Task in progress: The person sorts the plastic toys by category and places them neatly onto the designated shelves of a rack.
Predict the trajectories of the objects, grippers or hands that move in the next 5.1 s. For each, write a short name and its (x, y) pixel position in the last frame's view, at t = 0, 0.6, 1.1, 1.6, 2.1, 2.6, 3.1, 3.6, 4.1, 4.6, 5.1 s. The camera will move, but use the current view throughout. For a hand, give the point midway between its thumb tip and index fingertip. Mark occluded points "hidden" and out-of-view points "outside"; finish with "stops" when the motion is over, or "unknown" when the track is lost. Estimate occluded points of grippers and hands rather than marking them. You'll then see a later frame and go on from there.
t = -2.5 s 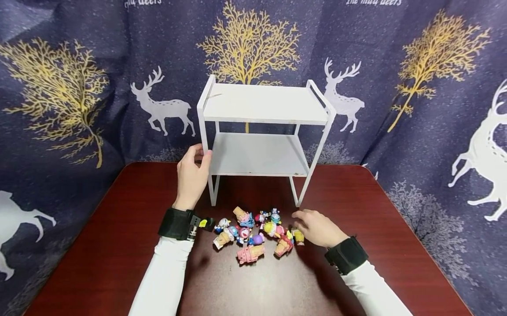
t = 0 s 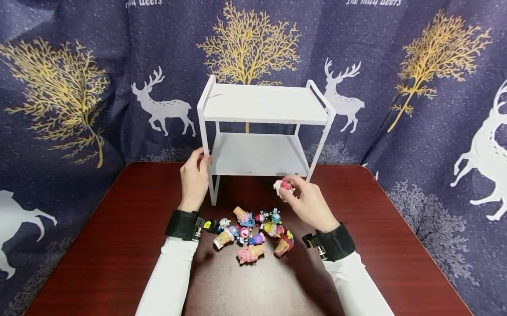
white and red ice cream figure with yellow cone: (283, 188) (251, 160) (228, 155) (218, 158) stops
right hand: (280, 185) (247, 157) (227, 152) (219, 155) (218, 149) (231, 139) (260, 169) (271, 199) (279, 221) (279, 232) (284, 241)

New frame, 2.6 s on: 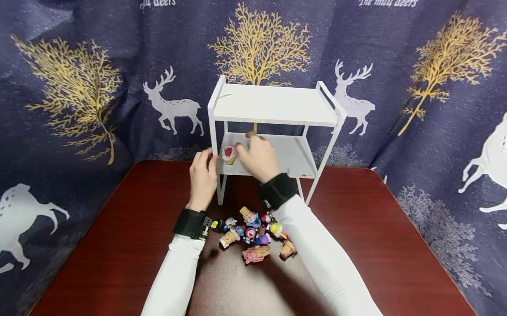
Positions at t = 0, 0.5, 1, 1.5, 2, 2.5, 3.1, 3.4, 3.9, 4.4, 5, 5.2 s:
green alien ice cream figure with red scoop: (288, 250) (288, 250) (288, 250) (288, 250) (288, 250) (292, 241) (290, 242) (289, 236) (286, 222) (276, 179) (252, 155) (248, 155)
right hand: (240, 139) (269, 169) (279, 200) (286, 222) (286, 233) (291, 243) (291, 249) (291, 243) (288, 228) (273, 185) (248, 159) (246, 157)

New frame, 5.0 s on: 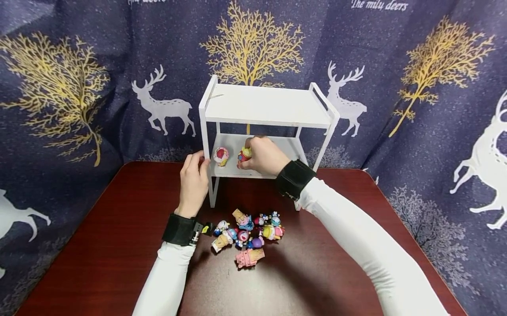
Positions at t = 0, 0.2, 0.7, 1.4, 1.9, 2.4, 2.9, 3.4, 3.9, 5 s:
green alien ice cream figure with red scoop: (245, 157) (241, 156) (236, 156) stops
pink pig ice cream figure: (250, 258) (250, 258) (250, 258) (250, 258) (250, 258) (250, 258) (250, 258) (250, 258) (242, 261) (242, 251)
right hand: (241, 161) (239, 159) (234, 159) (232, 158) (224, 154) (230, 158) (253, 184) (239, 228) (238, 269) (237, 258)

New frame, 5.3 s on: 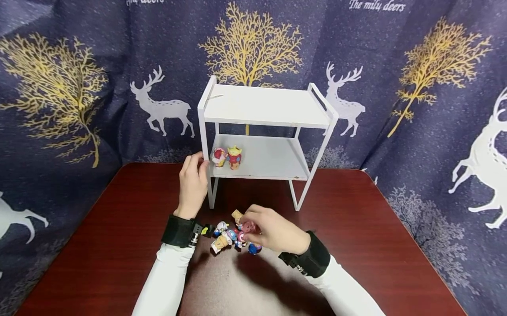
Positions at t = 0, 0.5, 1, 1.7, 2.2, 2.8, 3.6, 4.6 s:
pink pig ice cream figure: (250, 229) (260, 190) (253, 161) stops
right hand: (241, 234) (252, 185) (245, 159) (245, 152) (246, 155) (246, 154) (250, 177) (272, 223)

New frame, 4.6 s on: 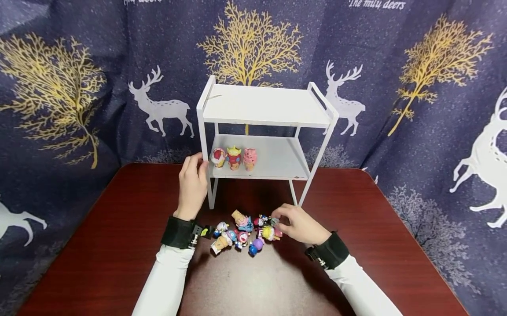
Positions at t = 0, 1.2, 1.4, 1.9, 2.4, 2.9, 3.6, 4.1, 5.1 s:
pink bear ice cream figure with yellow cone: (271, 233) (270, 229) (270, 228) (277, 203) (276, 172) (268, 158) stops
right hand: (272, 224) (273, 229) (272, 227) (279, 202) (277, 168) (265, 152) (262, 153) (261, 151) (266, 165)

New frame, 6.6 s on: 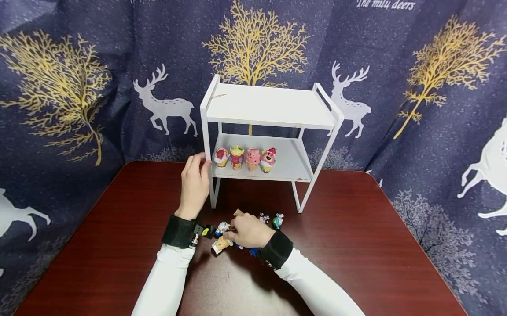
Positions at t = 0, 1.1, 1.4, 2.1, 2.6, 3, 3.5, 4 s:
white and blue ice cream figure with red top: (223, 243) (215, 241) (215, 241) (225, 221) (255, 203) (280, 183) (286, 163) (283, 162)
right hand: (228, 237) (222, 238) (220, 246) (228, 220) (259, 202) (283, 182) (287, 162) (284, 158)

